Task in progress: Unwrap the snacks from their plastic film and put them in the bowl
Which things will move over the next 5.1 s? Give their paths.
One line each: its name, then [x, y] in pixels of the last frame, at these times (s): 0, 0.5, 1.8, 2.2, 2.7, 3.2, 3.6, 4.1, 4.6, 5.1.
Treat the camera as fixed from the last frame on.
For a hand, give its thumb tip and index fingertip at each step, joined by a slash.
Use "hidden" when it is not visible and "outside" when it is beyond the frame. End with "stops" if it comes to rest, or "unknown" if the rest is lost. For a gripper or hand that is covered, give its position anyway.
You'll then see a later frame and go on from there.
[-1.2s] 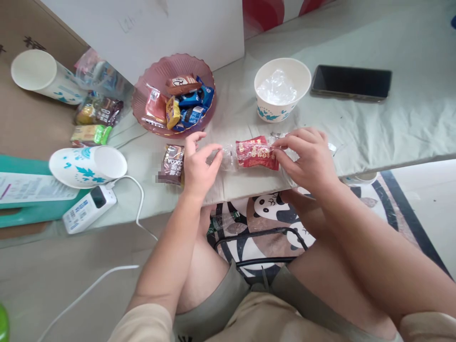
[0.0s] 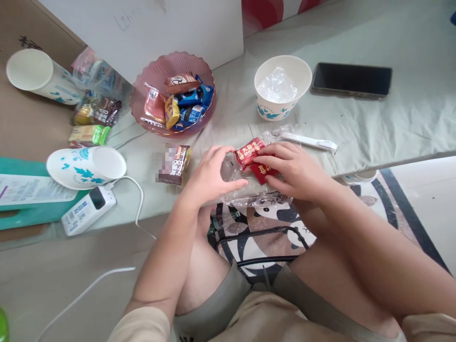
red snack packets: [254, 160] [252, 160] [260, 151] [270, 139] [292, 120] [309, 124] [179, 94] [183, 105] stops
clear plastic film: [246, 182] [238, 185] [240, 165] [241, 163] [246, 174] [242, 166] [231, 174] [232, 161] [246, 154] [247, 155]
left hand: [242, 178]/[236, 154] [222, 155]/[219, 163] [212, 135]/[230, 147] [236, 165]/[240, 163] [221, 160]/[219, 164] [216, 155]/[217, 160] [214, 158]/[213, 160] [214, 157]/[211, 160] [223, 154]/[220, 156] [224, 154]/[221, 156]
right hand: [266, 172]/[250, 163] [260, 176]/[246, 160] [262, 170]/[252, 136] [261, 163]/[265, 118] [286, 142]/[285, 108] [282, 156]/[294, 107] [171, 121]/[153, 74] [363, 78]/[373, 48] [349, 98]/[355, 66] [352, 98]/[354, 81]

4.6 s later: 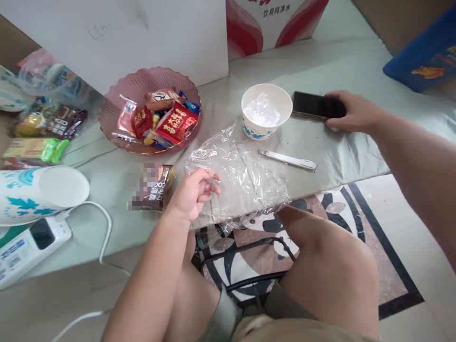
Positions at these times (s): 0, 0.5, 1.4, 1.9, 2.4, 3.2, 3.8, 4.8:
clear plastic film: [237, 177] [238, 177] [247, 185] [257, 185] [257, 182] [271, 190] [273, 193] [256, 190]
left hand: [213, 177]/[209, 178] [214, 177]/[210, 178] [193, 170]/[185, 169] [206, 158]/[203, 161] [217, 169]/[206, 159] [204, 166]/[198, 171] [219, 185]/[213, 169] [225, 161]/[216, 162]
right hand: [322, 123]/[324, 97] [324, 124]/[324, 109] [305, 161]/[305, 159] [308, 155]/[303, 161] [294, 173]/[296, 176] [329, 168]/[335, 176] [373, 146]/[357, 167] [272, 179]/[279, 185]

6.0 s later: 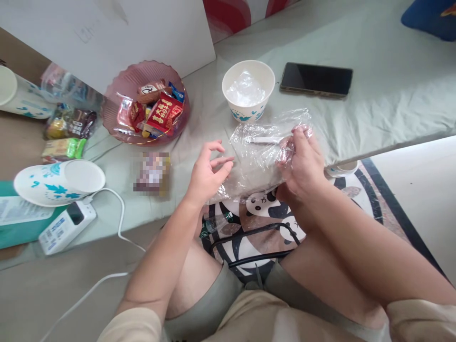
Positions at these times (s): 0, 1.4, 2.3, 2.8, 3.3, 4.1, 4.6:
clear plastic film: [260, 157] [244, 167] [236, 184] [229, 187] [257, 212] [234, 166] [241, 169]
left hand: [237, 165]/[227, 154] [212, 161]/[205, 169] [217, 186]/[214, 167] [213, 178]/[209, 166] [236, 184]/[234, 179] [218, 165]/[209, 140] [228, 172]/[229, 153]
right hand: [297, 116]/[291, 136] [320, 131]/[327, 133] [278, 161]/[268, 153] [256, 178]/[254, 172] [250, 175]/[262, 172] [274, 147]/[267, 135] [250, 166]/[255, 168]

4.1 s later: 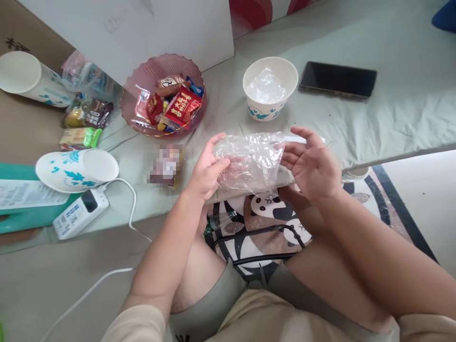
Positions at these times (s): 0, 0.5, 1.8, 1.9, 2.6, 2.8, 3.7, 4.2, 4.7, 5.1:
clear plastic film: [251, 162] [257, 166] [265, 169] [260, 168] hidden hidden [269, 80] stops
white utility knife: [292, 139] [292, 139] [292, 139] [292, 139] [292, 139] [292, 139] [261, 165] [264, 161] [260, 158] [284, 139]
brown cocoa snack packet: [165, 166] [165, 166] [165, 166] [165, 166] [165, 166] [176, 160] [233, 156] [240, 144] [236, 145] [234, 153]
yellow snack packet: hidden hidden hidden hidden hidden hidden [234, 163] [242, 149] [237, 152] [235, 158]
clear plastic film: [166, 166] [166, 166] [166, 166] [166, 166] [166, 166] [177, 160] [236, 162] [240, 148] [237, 149] [234, 154]
left hand: [234, 160]/[225, 136] [245, 167]/[244, 150] [265, 170]/[263, 165] [257, 167]/[257, 166] [185, 159]/[182, 161] [180, 168]/[166, 154] [224, 150]/[223, 146] [239, 163]/[226, 136] [231, 165]/[220, 138] [218, 157]/[212, 137]
right hand: [295, 144]/[286, 133] [268, 162]/[272, 166] [265, 170]/[261, 168] [261, 172]/[263, 162] unknown

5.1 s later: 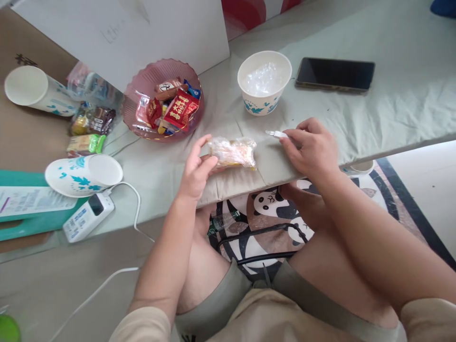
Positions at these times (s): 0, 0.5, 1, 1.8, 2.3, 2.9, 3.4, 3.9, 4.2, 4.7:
white utility knife: [281, 136] [299, 137] stops
brown cocoa snack packet: [233, 152] [243, 157] [246, 152] [246, 150] [236, 139] [220, 145] [229, 155] [220, 149] [228, 160] [250, 135]
yellow snack packet: [234, 157] [242, 161] [247, 156] [246, 154] [235, 148] [220, 151] [229, 159] [227, 153] [234, 176] [239, 146]
clear plastic film: [234, 153] [245, 159] [230, 154] [237, 156] [245, 145] [228, 148] [234, 161] [207, 156] [200, 162] [200, 155]
left hand: [216, 156]/[210, 137] [239, 161]/[238, 157] [201, 142]/[203, 146] [207, 153]/[204, 145] [199, 142]/[205, 142] [207, 161]/[201, 146] [194, 154]/[191, 155] [172, 128]/[166, 147] [204, 121]/[171, 145] [132, 131]/[128, 143]
right hand: [280, 137]/[280, 139] [250, 170]/[243, 145] [263, 156]/[259, 159] [280, 147]/[275, 125] [285, 125]/[275, 130] [255, 154]/[249, 146] [278, 130]/[267, 130] [230, 159]/[242, 132] [230, 145]/[236, 139] [239, 139]/[258, 113]

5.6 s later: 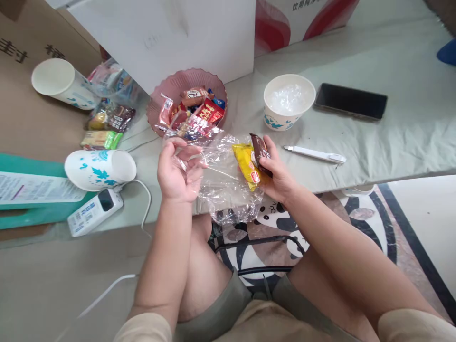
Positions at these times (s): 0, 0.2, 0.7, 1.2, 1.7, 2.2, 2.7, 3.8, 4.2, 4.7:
brown cocoa snack packet: [261, 154] [259, 156] [245, 163] [243, 165] [216, 189] [220, 132] [184, 126] stops
yellow snack packet: [247, 165] [243, 165] [231, 175] [218, 187] [212, 177] [228, 122] [176, 111] stops
clear plastic film: [217, 176] [206, 174] [215, 176] [191, 185] [179, 193] [168, 192] [168, 193] [253, 168] [248, 173] [234, 173]
left hand: [176, 137]/[182, 147] [154, 134]/[164, 142] [173, 130]/[209, 133] [166, 150]/[169, 161] [149, 155]/[152, 169] [136, 155]/[132, 165] [132, 148]/[140, 163] [218, 157]/[215, 153] [202, 165]/[191, 138] [177, 150]/[155, 138]
right hand: [256, 159]/[263, 135] [255, 160]/[257, 138] [233, 179]/[240, 149] [233, 179]/[233, 168] [215, 197]/[216, 185] [214, 150]/[216, 125] [209, 150]/[203, 137] [283, 138]/[289, 147] [296, 129]/[291, 138] [278, 154]/[282, 151]

